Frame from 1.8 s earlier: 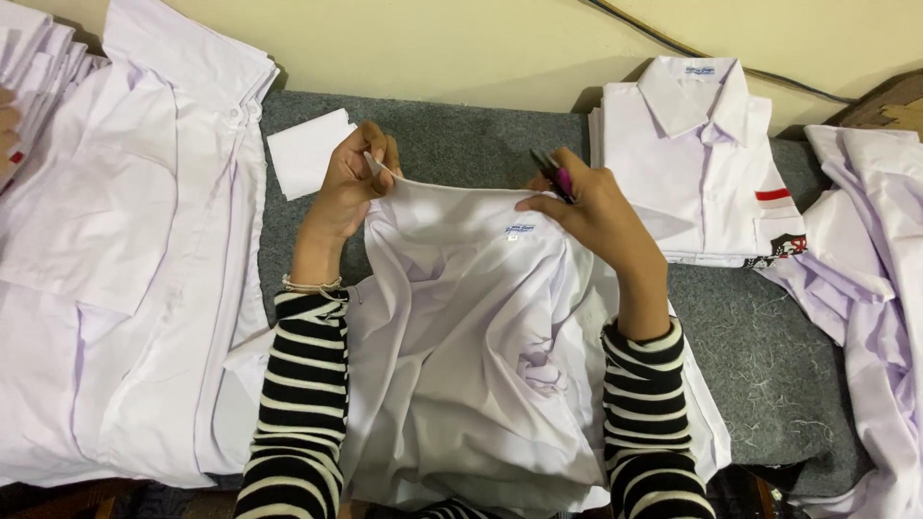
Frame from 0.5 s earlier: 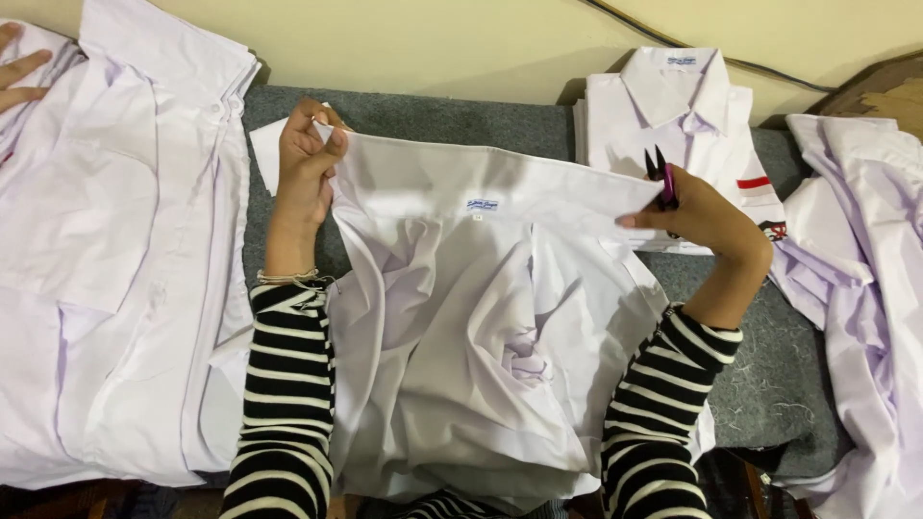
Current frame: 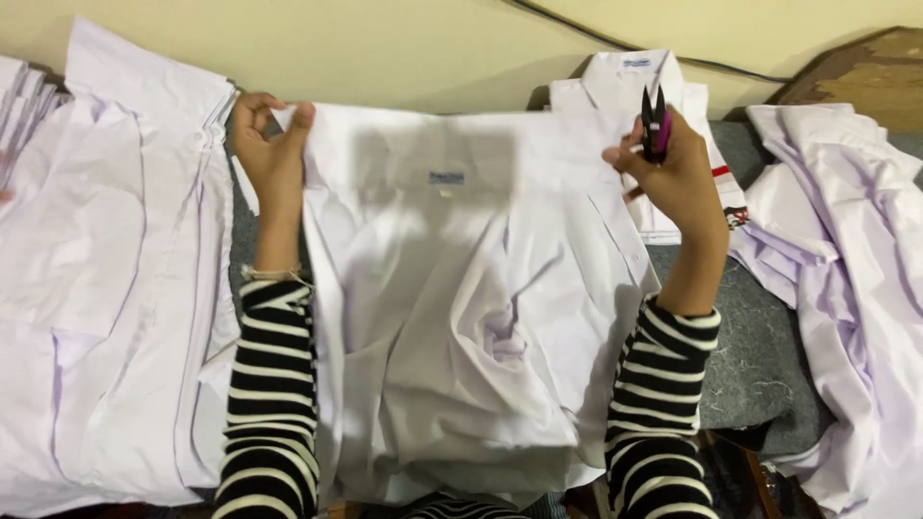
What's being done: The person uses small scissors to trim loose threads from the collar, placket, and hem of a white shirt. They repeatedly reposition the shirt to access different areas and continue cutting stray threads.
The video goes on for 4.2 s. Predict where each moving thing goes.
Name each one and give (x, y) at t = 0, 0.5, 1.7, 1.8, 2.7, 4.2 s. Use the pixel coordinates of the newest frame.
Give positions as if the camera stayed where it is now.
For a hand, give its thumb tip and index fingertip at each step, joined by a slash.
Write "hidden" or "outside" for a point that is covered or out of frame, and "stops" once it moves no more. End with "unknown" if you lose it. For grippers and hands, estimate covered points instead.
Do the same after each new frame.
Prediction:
small pink and black scissors: (656, 127) (610, 125) (639, 202) (641, 215) (678, 211) (628, 209)
left hand: (308, 103)/(276, 107) (327, 37)/(325, 26) (574, 174)/(563, 190) (575, 174)/(565, 192) (568, 184)/(560, 198) (566, 189)/(561, 193)
right hand: (607, 155)/(633, 144) (583, 149)/(594, 138) (604, 192)/(617, 199) (608, 199)/(624, 210) (630, 195)/(659, 207) (600, 204)/(607, 208)

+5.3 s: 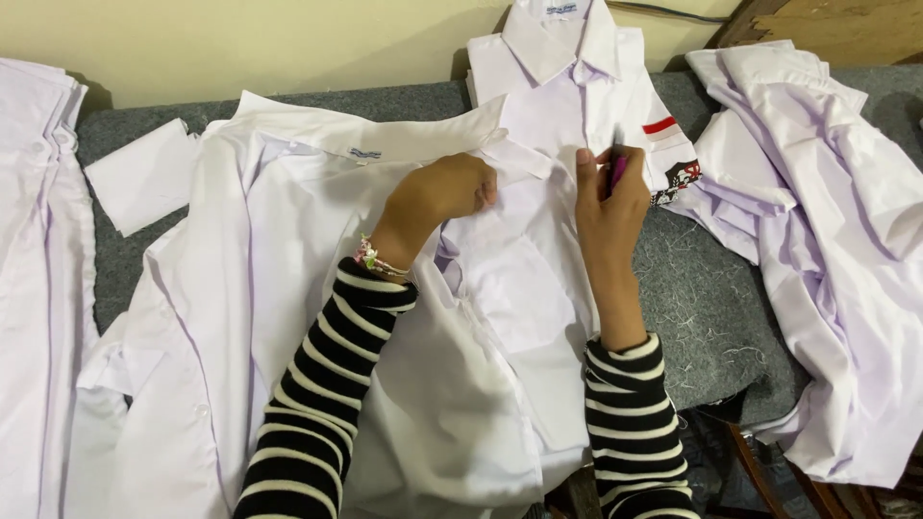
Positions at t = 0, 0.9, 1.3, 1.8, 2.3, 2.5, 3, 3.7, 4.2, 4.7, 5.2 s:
small pink and black scissors: (614, 169) (526, 229) (527, 229) (525, 230) (524, 229) (524, 228) (529, 224) (535, 217) (503, 252) (490, 240) (512, 223)
left hand: (480, 208)/(486, 210) (487, 210)/(483, 215) (490, 211)/(482, 215) (489, 210)/(481, 215) (489, 212)/(482, 215) (486, 210)/(481, 214) (482, 204)/(475, 209) (391, 99)/(391, 106) (422, 104)/(419, 121) (435, 303)/(431, 269) (461, 291)/(452, 276)
right hand: (584, 151)/(600, 165) (522, 248)/(532, 233) (523, 247)/(532, 234) (517, 246)/(526, 235) (518, 246)/(526, 234) (516, 244)/(524, 233) (523, 244)/(529, 226) (513, 227)/(509, 213) (476, 264)/(504, 284) (465, 266)/(483, 258) (473, 240)/(500, 239)

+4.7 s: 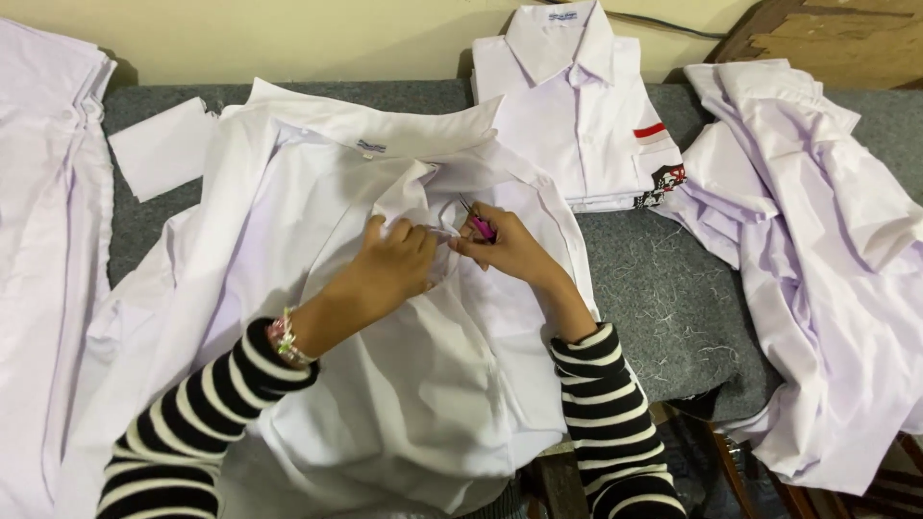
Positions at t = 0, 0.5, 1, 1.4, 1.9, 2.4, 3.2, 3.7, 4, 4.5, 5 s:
white collared shirt: (375, 296) (372, 295) (361, 288) (359, 287) (360, 286) (360, 289) (362, 290) (367, 292) (365, 293) (353, 294) (351, 295)
small pink and black scissors: (479, 223) (499, 207) (494, 214) (492, 217) (521, 204) (486, 235) (531, 198) (504, 212) (484, 237) (479, 272) (478, 271)
left hand: (424, 280)/(422, 248) (446, 266)/(440, 252) (435, 259)/(437, 258) (427, 249)/(428, 253) (425, 251)/(425, 256) (425, 254)/(426, 265) (433, 268)/(406, 240) (452, 257)/(448, 259) (444, 250)/(443, 251) stops
right hand: (454, 246)/(471, 240) (461, 220)/(487, 221) (454, 229)/(485, 228) (460, 241)/(488, 229) (471, 230)/(513, 221) (458, 258)/(479, 248) (476, 222)/(517, 213) (461, 241)/(495, 229) (463, 252)/(490, 234) (462, 278)/(481, 270) (463, 271)/(479, 270)

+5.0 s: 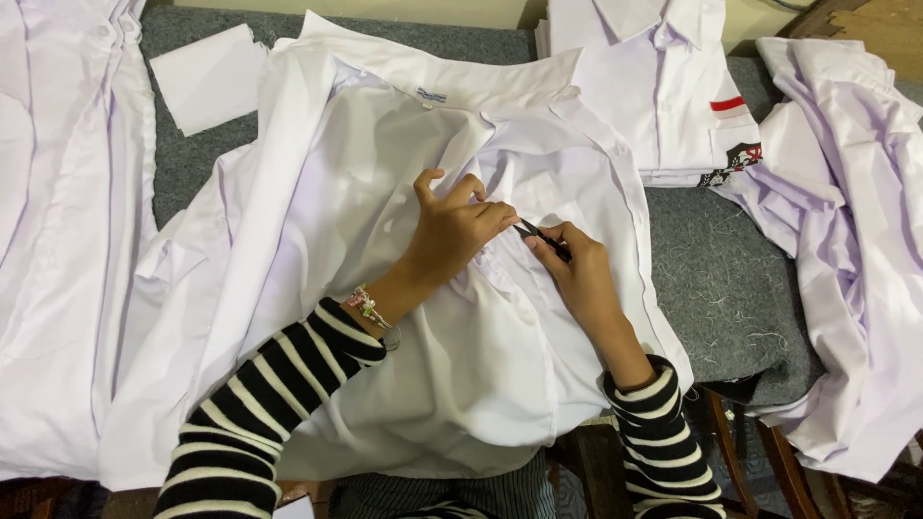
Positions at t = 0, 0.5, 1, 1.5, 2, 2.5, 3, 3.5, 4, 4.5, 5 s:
small pink and black scissors: (542, 239) (543, 239) (544, 239) (544, 238) (548, 237) (564, 231) (658, 224) (705, 259) (668, 290) (673, 350) (666, 365)
left hand: (513, 214)/(504, 214) (510, 213)/(504, 213) (511, 212)/(503, 212) (511, 211)/(505, 210) (509, 209)/(505, 209) (525, 228)/(517, 227) (504, 221)/(510, 201) (501, 210)/(486, 197) (412, 104)/(407, 101) (404, 114)/(404, 78) (574, 212)/(566, 202)
right hand: (528, 238)/(542, 239) (526, 240)/(539, 239) (530, 239)/(542, 241) (526, 239)/(544, 240) (534, 237)/(548, 242) (525, 241)/(532, 227) (616, 211)/(619, 219) (665, 250)/(676, 270) (643, 303)/(650, 316) (632, 379)/(628, 341) (623, 374)/(655, 383)

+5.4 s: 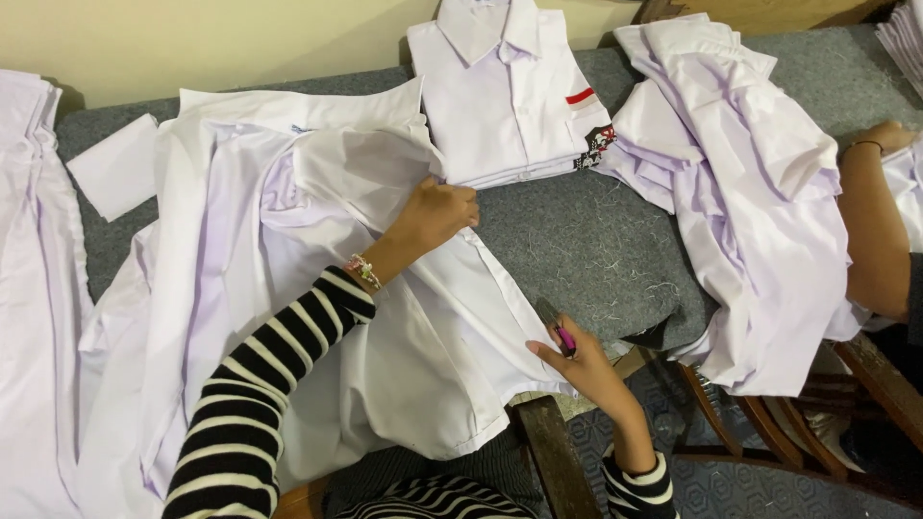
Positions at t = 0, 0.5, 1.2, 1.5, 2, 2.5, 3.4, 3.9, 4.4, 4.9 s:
white collared shirt: (332, 284) (338, 277) (334, 274) (345, 280) (334, 294) (337, 272) (328, 239) (315, 219) (319, 235) (321, 234)
small pink and black scissors: (561, 334) (586, 317) (625, 272) (631, 270) (612, 276) (564, 212) (604, 189) (610, 217) (615, 229) (481, 294)
left hand: (474, 221)/(465, 214) (523, 271)/(501, 276) (494, 150)/(481, 141) (457, 196)/(460, 185) (342, 277)/(321, 302) (311, 219)/(304, 223) (313, 432)/(391, 390) (190, 327)/(238, 300) (255, 371)/(244, 329) (352, 324)/(362, 284)
right hand: (533, 346)/(558, 351) (546, 329)/(576, 332) (572, 268)/(606, 282) (582, 263)/(616, 278) (580, 257)/(594, 269) (548, 216)/(563, 215) (573, 191)/(588, 190) (575, 216)/(602, 216) (582, 244)/(624, 238) (483, 300)/(478, 281)

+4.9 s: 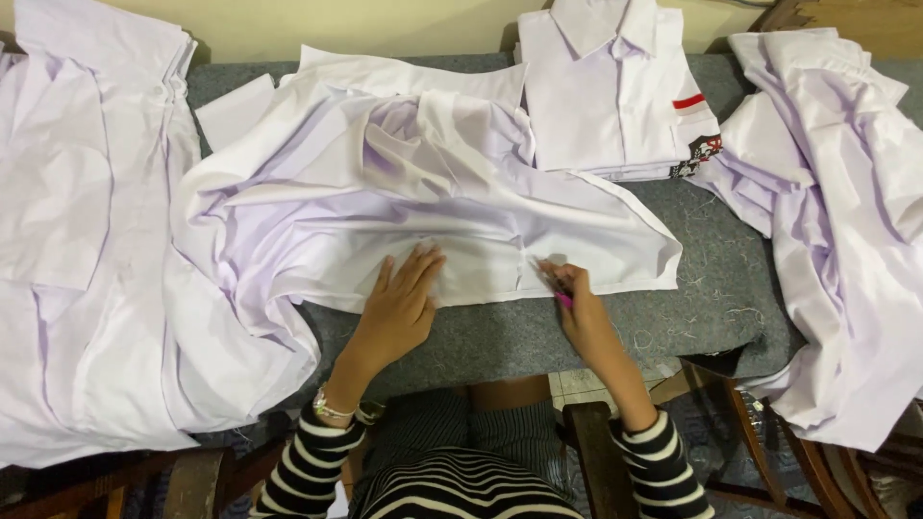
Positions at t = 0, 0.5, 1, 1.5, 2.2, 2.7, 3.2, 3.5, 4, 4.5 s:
white collared shirt: (418, 206) (418, 206) (418, 206) (416, 211) (417, 211) (404, 215) stops
small pink and black scissors: (558, 288) (591, 301) (591, 336) (671, 286) (705, 267) (547, 318) (495, 329) (452, 343) (445, 335) (449, 343)
left hand: (430, 297)/(445, 260) (434, 314)/(445, 276) (420, 323)/(437, 301) (354, 322)/(367, 310) (335, 352)/(361, 341) (359, 355)/(362, 347) (395, 360)/(394, 344) (405, 344)/(399, 337) (382, 334)/(390, 335) (394, 347)/(396, 348)
right hand: (559, 296)/(558, 276) (587, 293)/(571, 269) (580, 338)/(548, 303) (659, 284)/(663, 256) (700, 269)/(692, 257) (548, 320)/(533, 306) (483, 354)/(486, 314) (451, 358)/(441, 329) (434, 345)/(441, 321) (448, 357)/(440, 326)

